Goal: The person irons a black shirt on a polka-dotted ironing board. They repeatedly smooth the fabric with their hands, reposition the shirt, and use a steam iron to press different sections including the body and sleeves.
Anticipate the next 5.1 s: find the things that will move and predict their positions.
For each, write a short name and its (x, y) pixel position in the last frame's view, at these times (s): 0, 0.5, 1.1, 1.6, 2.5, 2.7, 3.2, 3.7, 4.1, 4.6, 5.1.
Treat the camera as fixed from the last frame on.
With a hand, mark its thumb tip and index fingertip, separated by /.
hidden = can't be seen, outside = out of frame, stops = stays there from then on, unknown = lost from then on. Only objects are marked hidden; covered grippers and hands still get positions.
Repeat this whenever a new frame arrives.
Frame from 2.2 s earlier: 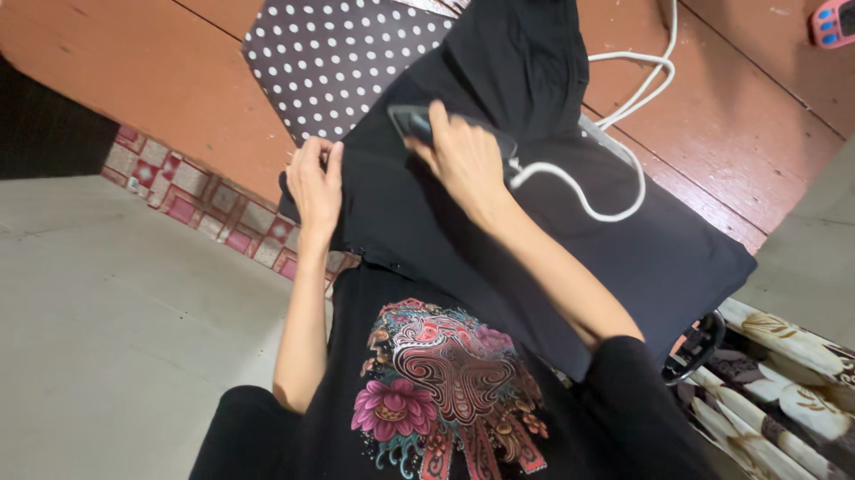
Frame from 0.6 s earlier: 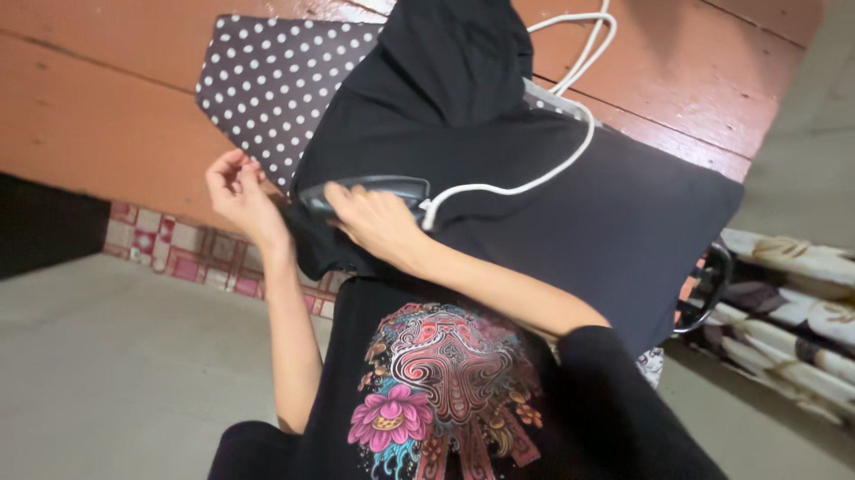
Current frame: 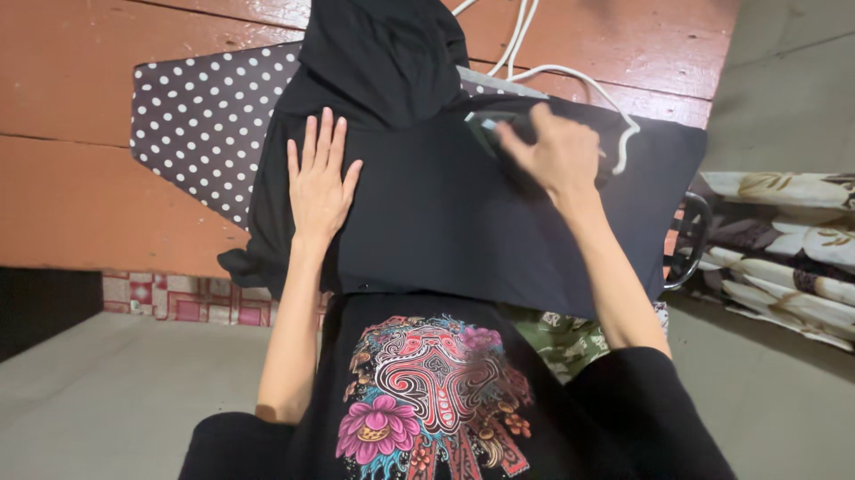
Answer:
black steam iron with white cord: (537, 140) (554, 127) (476, 261) (622, 226) (654, 43) (654, 43) (654, 43) outside (372, 141) (488, 131) (494, 182)
black polo shirt: (448, 187) (448, 187) (448, 187) (448, 187) (448, 187) (445, 180) (454, 164) stops
left hand: (359, 164)/(340, 120) (357, 163)/(332, 120) (352, 159)/(328, 115) (351, 160)/(326, 117) (344, 156)/(323, 113) (342, 151)/(319, 107) (358, 30)/(338, 1) (276, 109)/(258, 81) (260, 127)/(230, 93) (269, 127)/(236, 90) (361, 119)/(340, 74)
right hand: (495, 136)/(535, 137) (513, 102)/(549, 93) (452, 288)/(466, 273) (592, 215)/(630, 214) (643, 125)/(667, 109) (594, 198)/(617, 168) (667, 100)/(687, 89) (597, 22)/outside (342, 157)/(336, 119) (456, 121)/(478, 92) (473, 187)/(487, 155)

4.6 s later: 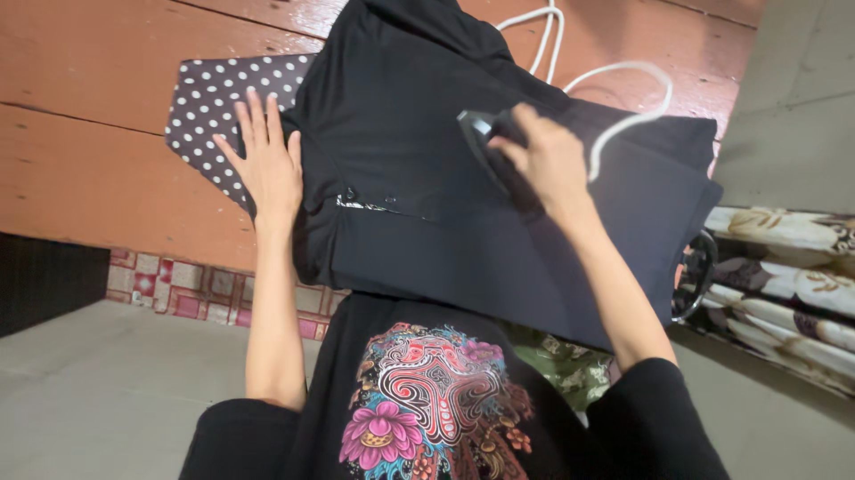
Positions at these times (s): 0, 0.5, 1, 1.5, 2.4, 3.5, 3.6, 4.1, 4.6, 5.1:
black steam iron with white cord: (514, 160) (516, 209) (586, 229) (524, 248) (602, 266) (530, 239) (528, 220) (741, 74) (690, 76) (690, 76)
left hand: (299, 135)/(272, 98) (390, 136)/(375, 93) (389, 135)/(374, 92) (387, 134)/(374, 91) (379, 133)/(364, 91) (400, 121)/(387, 79) (399, 119)/(387, 77) (405, 114)/(392, 70) (401, 124)/(388, 77) (379, 135)/(366, 90)
right hand: (485, 148)/(509, 122) (494, 212)/(511, 183) (566, 239)/(580, 208) (500, 268)/(507, 233) (576, 265)/(599, 243) (508, 262)/(517, 230) (507, 244)/(517, 212) (741, 66)/(753, 72) (711, 94)/(711, 85) (641, 204)/(665, 178)

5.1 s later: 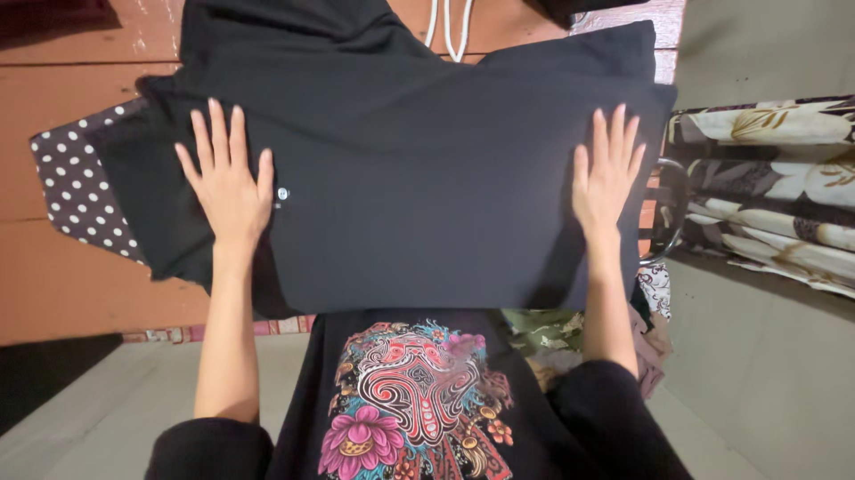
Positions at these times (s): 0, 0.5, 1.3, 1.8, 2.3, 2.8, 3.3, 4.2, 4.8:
black steam iron with white cord: (588, 8) (588, 8) (356, 142) (293, 134) (321, 142) (269, 161) (223, 171) (409, 155) (485, 178)
black polo shirt: (394, 167) (407, 146) (415, 159) (410, 149) (404, 151) (395, 154) (387, 159) stops
left hand: (269, 149)/(235, 105) (224, 62)/(182, 17) (229, 175)/(207, 183) (216, 174)/(197, 184) (213, 179)/(200, 191) (211, 231)/(218, 235) (209, 243)/(201, 247) (257, 163)/(230, 125) (256, 166)/(234, 128)
right hand: (580, 147)/(601, 112) (600, 21)/outside (336, 180)/(334, 140) (269, 159)/(259, 112) (293, 162)/(298, 127) (254, 196)/(238, 156) (213, 211)/(192, 175) (379, 145)/(405, 122) (468, 173)/(489, 146)

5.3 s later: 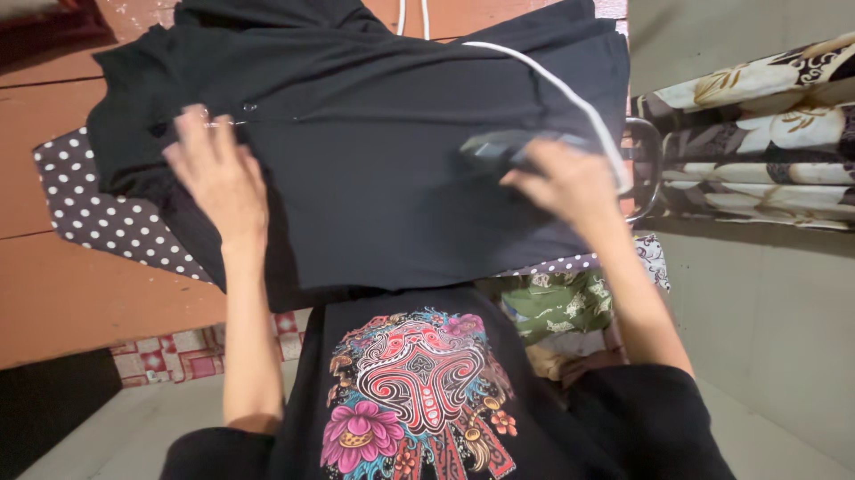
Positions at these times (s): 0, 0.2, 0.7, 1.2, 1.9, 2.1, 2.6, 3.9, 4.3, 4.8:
black steam iron with white cord: (532, 157) (435, 221) (499, 178) (496, 193) (574, 189) (577, 175) (538, 157) (584, 162) (610, 27) outside
black polo shirt: (374, 147) (374, 147) (374, 147) (353, 155) stops
left hand: (247, 153)/(223, 125) (271, 145)/(249, 106) (265, 144)/(246, 103) (252, 127)/(234, 83) (238, 159)/(194, 124) (231, 153)/(186, 118) (466, 296)/(496, 265) (297, 146)/(278, 102) (290, 139)/(271, 94) (290, 142)/(272, 96)
right hand: (507, 180)/(532, 157) (416, 251)/(436, 224) (476, 180)/(513, 162) (464, 209)/(500, 197) (536, 182)/(575, 176) (550, 167)/(591, 162) (506, 188)/(542, 165) (557, 164)/(598, 151) (592, 37)/(628, 18) outside

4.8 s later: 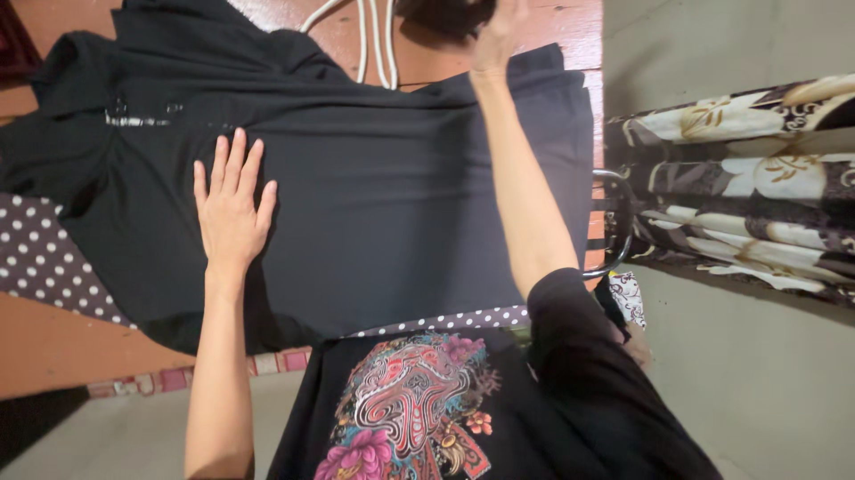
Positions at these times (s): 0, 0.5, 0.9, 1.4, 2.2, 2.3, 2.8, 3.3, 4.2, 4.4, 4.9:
black steam iron with white cord: (448, 16) (440, 50) (440, 50) (459, 20) (568, 187) (589, 184) (515, 157) (569, 168) (455, 245) (376, 201) (301, 181)
black polo shirt: (327, 193) (320, 200) (327, 169) (339, 168) stops
left hand: (274, 185)/(257, 143) (233, 205)/(195, 170) (223, 137)/(191, 98) (250, 223)/(216, 194) (266, 194)/(232, 161) (266, 195)/(231, 162) (270, 201)/(236, 167) (256, 209)/(221, 178) (256, 223)/(212, 202) (237, 229)/(191, 217) (216, 230)/(168, 224)
right hand: outside (493, 181)/(501, 140) (509, 117)/(520, 79) (464, 8)/outside (555, 164)/(589, 164) (572, 156)/(607, 161) (491, 143)/(532, 141) (542, 148)/(581, 152) (422, 229)/(462, 216) (358, 231)/(384, 204) (290, 205)/(310, 172)

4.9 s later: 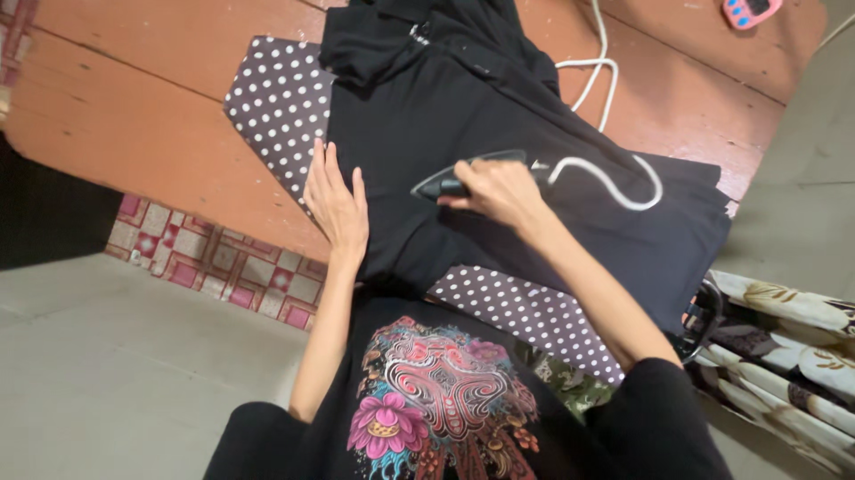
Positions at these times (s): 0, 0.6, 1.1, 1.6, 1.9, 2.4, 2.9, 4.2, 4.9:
black steam iron with white cord: (474, 180) (419, 123) (411, 106) (459, 153) (537, 237) (615, 296) (709, 343) (846, 211) (752, 117)
black polo shirt: (501, 173) (513, 175) (518, 172) (505, 182) stops
left hand: (361, 172)/(331, 146) (351, 173)/(343, 180) (348, 176)/(341, 184) (360, 174)/(352, 146) (426, 162)/(413, 120) (465, 207)/(457, 168) (499, 256)/(503, 218) (499, 238)/(503, 204) (437, 202)/(402, 180)
right hand: (442, 190)/(476, 173) (379, 138)/(411, 117) (376, 111)/(407, 83) (430, 163)/(461, 137) (505, 229)/(541, 230) (590, 286)/(619, 295) (694, 309)/(721, 333) (819, 207)/(852, 206) (759, 164)/(766, 158)

